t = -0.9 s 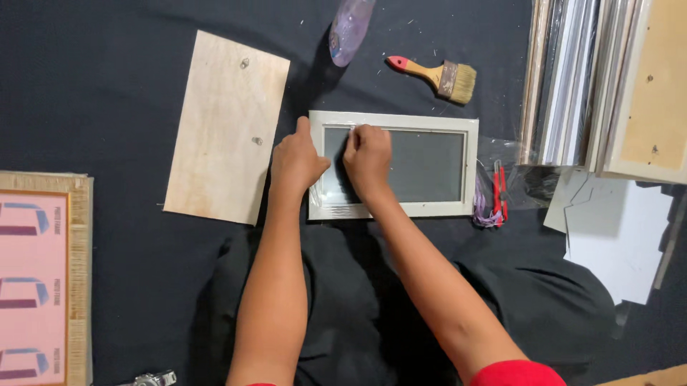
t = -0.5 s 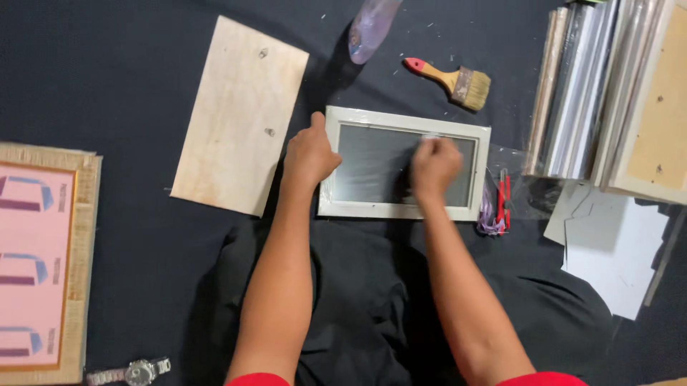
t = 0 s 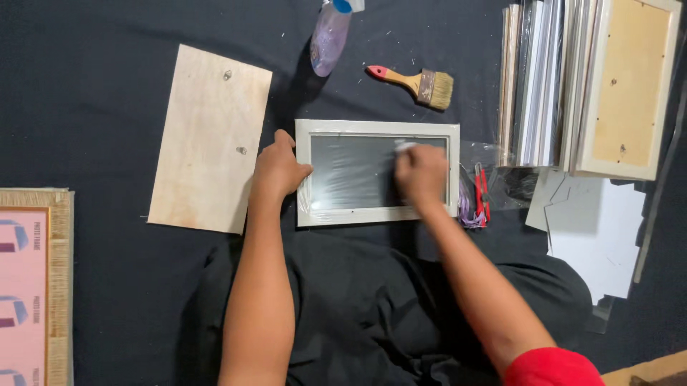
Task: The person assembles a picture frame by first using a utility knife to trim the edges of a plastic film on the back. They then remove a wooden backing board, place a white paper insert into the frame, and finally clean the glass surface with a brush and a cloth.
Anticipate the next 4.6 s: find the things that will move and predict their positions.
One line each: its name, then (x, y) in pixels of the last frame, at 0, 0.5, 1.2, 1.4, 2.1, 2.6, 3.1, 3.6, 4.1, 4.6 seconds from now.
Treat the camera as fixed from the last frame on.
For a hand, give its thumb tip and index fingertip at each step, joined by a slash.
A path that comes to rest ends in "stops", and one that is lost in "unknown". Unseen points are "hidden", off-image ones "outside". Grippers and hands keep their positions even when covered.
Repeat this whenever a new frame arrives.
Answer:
small white wiping cloth: (404, 147) (321, 139) (320, 197) (317, 136) (333, 200) (344, 186) (372, 196) (373, 177) (389, 154) hidden
left hand: (309, 169)/(290, 149) (309, 167)/(293, 144) (305, 158)/(289, 139) (304, 160)/(291, 141) (308, 162)/(291, 142) (310, 166)/(290, 144) (330, 157)/(296, 119) (329, 168)/(298, 122) (334, 176)/(302, 126) (334, 173)/(302, 125)
right hand: (403, 154)/(404, 159) (325, 148)/(332, 155) (321, 198)/(336, 203) (321, 149)/(331, 154) (337, 203)/(344, 208) (351, 192)/(358, 194) (377, 203)/(381, 204) (376, 185)/(381, 186) (386, 168)/(386, 167) (411, 165)/(412, 168)

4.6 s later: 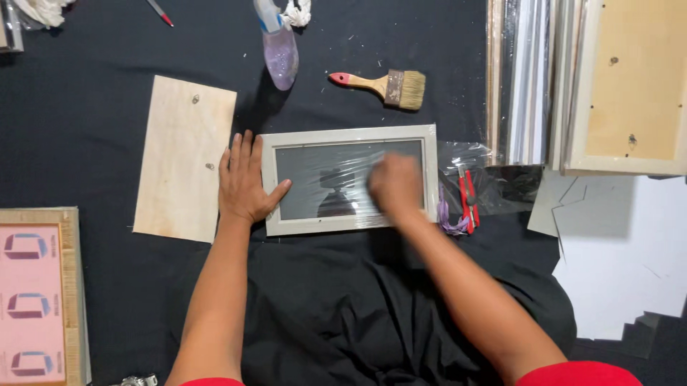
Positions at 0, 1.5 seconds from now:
right hand: (381, 170)/(384, 172) (387, 201)/(390, 202)

